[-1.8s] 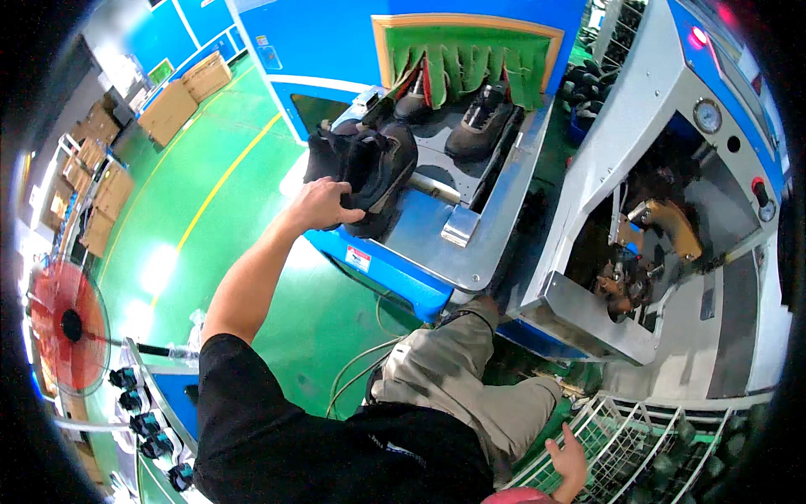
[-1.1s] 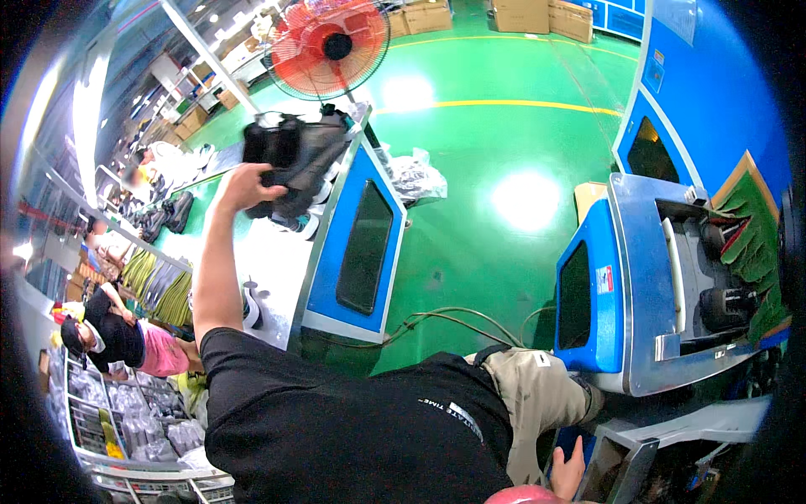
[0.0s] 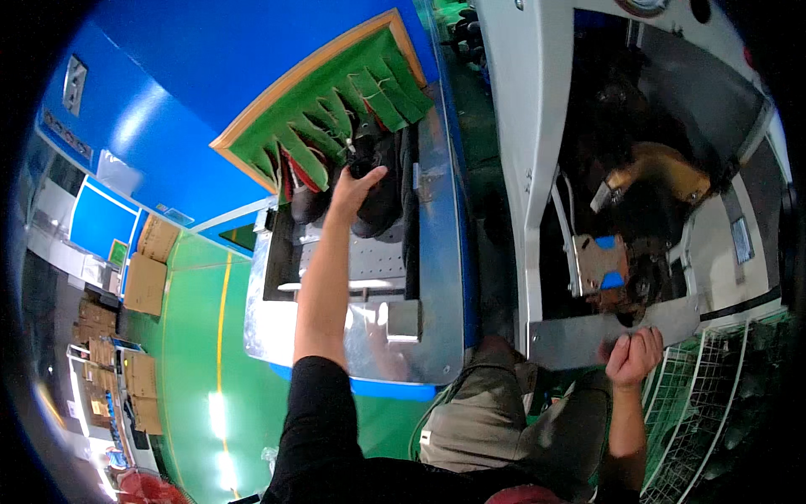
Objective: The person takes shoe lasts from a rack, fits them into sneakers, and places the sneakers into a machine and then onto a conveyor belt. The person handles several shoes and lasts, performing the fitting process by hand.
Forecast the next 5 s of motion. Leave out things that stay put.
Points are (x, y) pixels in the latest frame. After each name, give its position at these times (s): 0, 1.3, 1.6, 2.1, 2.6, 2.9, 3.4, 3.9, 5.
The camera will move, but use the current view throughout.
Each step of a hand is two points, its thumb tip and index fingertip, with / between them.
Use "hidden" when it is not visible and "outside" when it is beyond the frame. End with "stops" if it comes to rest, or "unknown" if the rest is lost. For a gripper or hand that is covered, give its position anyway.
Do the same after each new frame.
black and grey sneaker: (377, 189) (320, 335) (326, 325) (328, 286) (311, 315) (402, 410) (559, 439) (571, 467) (550, 474)
green shoe last: hidden (379, 314) (369, 290) (334, 230) (403, 275) (456, 308) (549, 363) (570, 401) (543, 412)
left hand: (376, 179)/(352, 171) (331, 349)/(338, 316) (336, 336)/(320, 285) (324, 280)/(293, 254) (317, 308)/(292, 283) (456, 402)/(448, 364) (459, 409)/(458, 379) (477, 433)/(470, 394) (418, 404)/(438, 408)
right hand: (628, 332)/(628, 348) (622, 312)/(632, 327) (624, 363)/(630, 342) (579, 489)/(585, 479) (518, 447)/(522, 437) (489, 470)/(506, 427) (607, 464)/(595, 408) (593, 444)/(572, 429) (588, 455)/(576, 430)

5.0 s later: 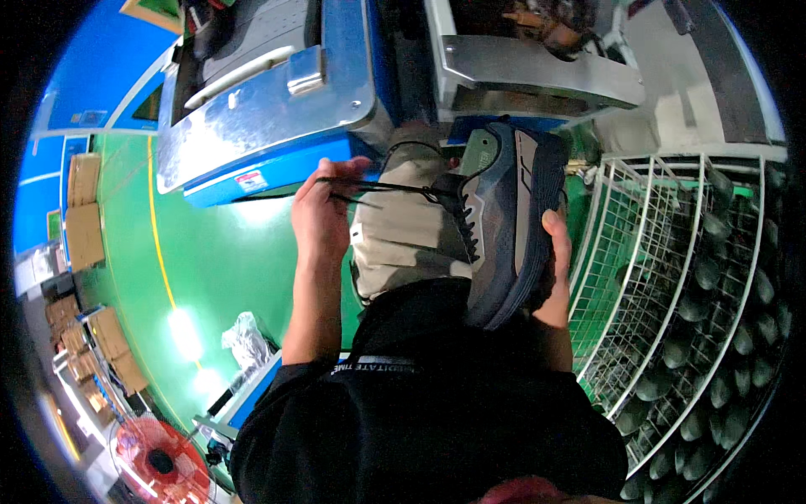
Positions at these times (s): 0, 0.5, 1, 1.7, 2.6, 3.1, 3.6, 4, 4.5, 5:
black and grey sneaker: (510, 227) (503, 223) (511, 224) (520, 240) (517, 240) (510, 232) (544, 228) (618, 174) (668, 15) (652, 22)
green shoe last: (479, 151) (471, 150) (485, 161) (506, 170) (516, 160) (515, 162) (559, 161) (594, 96) outside outside
left hand: (327, 161)/(353, 168) (443, 218)/(443, 195) (447, 229)/(448, 210) (468, 276)/(467, 268) (462, 221)/(464, 212) (441, 224)/(443, 220) (436, 170)/(448, 155) (537, 194)/(538, 173) (608, 52)/(625, 73) (582, 53)/(606, 66)
right hand: (550, 212)/(526, 191) (537, 216)/(528, 180) (537, 229)/(559, 188) (558, 238)/(533, 212) (553, 236)/(533, 215) (554, 232)/(519, 211) (571, 235)/(543, 218) (639, 199)/(657, 153) unknown

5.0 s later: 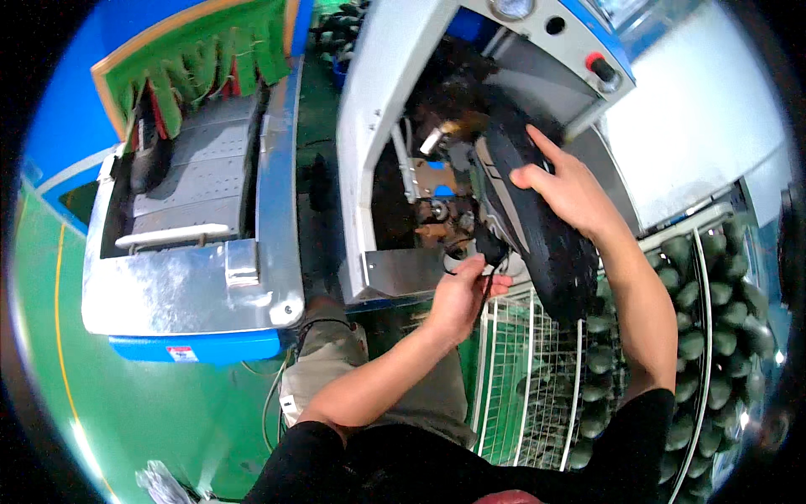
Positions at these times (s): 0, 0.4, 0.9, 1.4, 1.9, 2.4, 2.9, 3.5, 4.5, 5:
black and grey sneaker: (539, 220) (523, 197) (547, 197) (545, 325) (446, 400) (429, 390) (441, 392) (429, 390) (109, 284) (111, 289)
green shoe last: (479, 183) (490, 190) (504, 200) (519, 210) (528, 226) (557, 375) outside outside hidden hidden
left hand: (476, 253)/(495, 258) (452, 290)/(466, 287) (455, 331)/(450, 324) (467, 350)/(485, 331) (439, 437)/(431, 404) (411, 421)/(411, 390) (437, 412)/(426, 381) (408, 415)/(417, 381) (107, 338)/(97, 322) (132, 211)/(120, 223)
right hand: (521, 175)/(536, 134) (513, 154)/(524, 120) (543, 168)/(571, 119) (527, 379)/(570, 355) (569, 259)/(529, 236) (553, 420)/(556, 380) outside outside (484, 278)/(489, 283) (461, 259)/(464, 275)

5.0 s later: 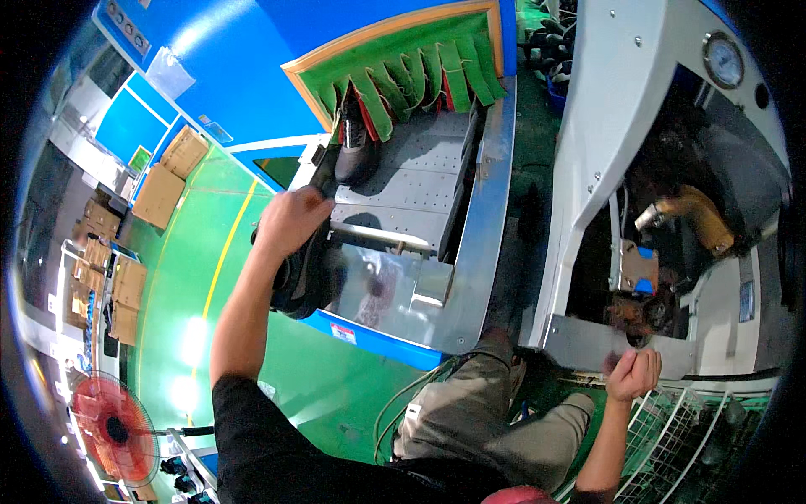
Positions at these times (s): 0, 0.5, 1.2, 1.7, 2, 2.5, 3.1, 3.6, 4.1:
black and grey sneaker: (356, 151) (344, 148) (359, 214) (371, 257) (372, 265) (373, 266) (399, 329) (521, 448) (545, 462)
green shoe last: hidden hidden hidden (376, 202) (374, 207) (378, 226) (401, 320) (526, 396) (569, 409)
left hand: (324, 207)/(309, 213) (365, 177)/(328, 169) (371, 252)/(338, 232) (377, 315)/(329, 285) (379, 261)/(341, 240) (387, 287)/(350, 252) (407, 363)/(361, 322) (478, 471)/(484, 417) (495, 412)/(506, 412)
right hand: (634, 345)/(631, 361) (629, 357)/(630, 371) (625, 338)/(626, 354) (629, 329)/(628, 347) (630, 330)/(629, 347) (635, 331)/(638, 348) (516, 412)/(518, 413) (537, 462)/(548, 419) (556, 467)/(576, 438)

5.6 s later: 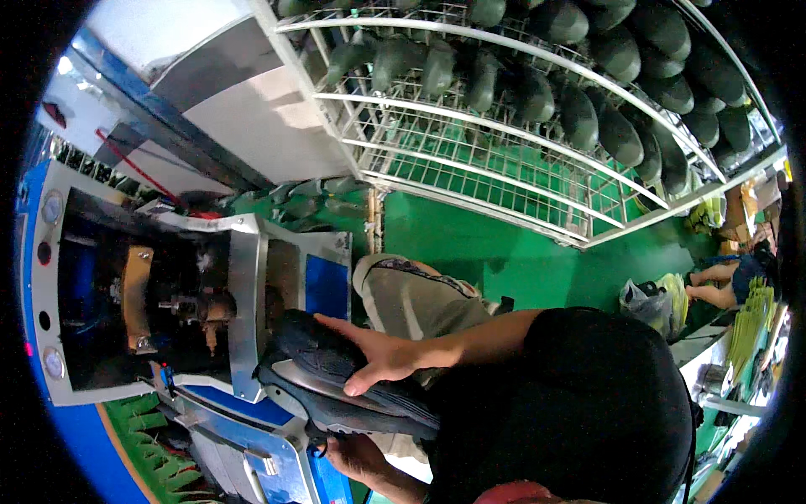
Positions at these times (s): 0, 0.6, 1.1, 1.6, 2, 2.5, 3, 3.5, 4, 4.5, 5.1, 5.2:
black and grey sneaker: (346, 378) (346, 386) (350, 370) (352, 379) (347, 393) (374, 365) (361, 370) (366, 363) (368, 377) (392, 337) (372, 317) (351, 291)
green shoe last: hidden hidden hidden hidden hidden (311, 373) (304, 382) (306, 374) (308, 381) (318, 337) (317, 331) (300, 316)
left hand: (324, 441)/(321, 424) (338, 432)/(322, 433) (276, 496)/(275, 494) (344, 416)/(329, 411) (310, 466)/(305, 457) (351, 403)/(342, 399) (358, 409)/(338, 400) (356, 402)/(349, 403) (362, 413)/(360, 412) (369, 395)/(353, 388) (360, 398)/(345, 389) (339, 378)/(320, 369)
right hand: (350, 393)/(317, 317) (349, 396)/(312, 324) (348, 377)/(336, 309) (355, 386)/(343, 309) (345, 399)/(325, 327) (358, 346)/(343, 318) (349, 367)/(323, 316) (360, 352)/(336, 306) (359, 359)/(339, 319) (382, 300)/(371, 317) (381, 282)/(357, 282) (376, 255)/(343, 238)

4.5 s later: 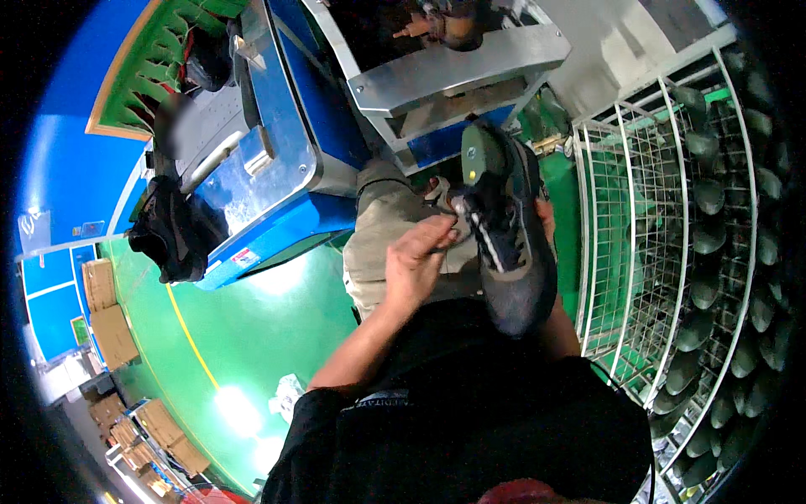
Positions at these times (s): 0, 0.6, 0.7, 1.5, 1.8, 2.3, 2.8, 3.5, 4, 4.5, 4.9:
black and grey sneaker: (510, 233) (541, 211) (584, 190) outside outside outside outside outside outside (507, 234) (473, 238)
green shoe last: (480, 154) (505, 155) (537, 138) outside outside hidden hidden hidden hidden outside outside
left hand: (442, 237)/(446, 217) (450, 234)/(447, 211) (510, 214)/(495, 182) (508, 17)/(535, 28) (510, 35)/(527, 44) (500, 95)/(524, 101) (514, 173)/(522, 182) (441, 92)/(442, 91) unknown
right hand: (529, 204)/(503, 198) (566, 205)/(547, 176) (605, 199)/(592, 154) unknown

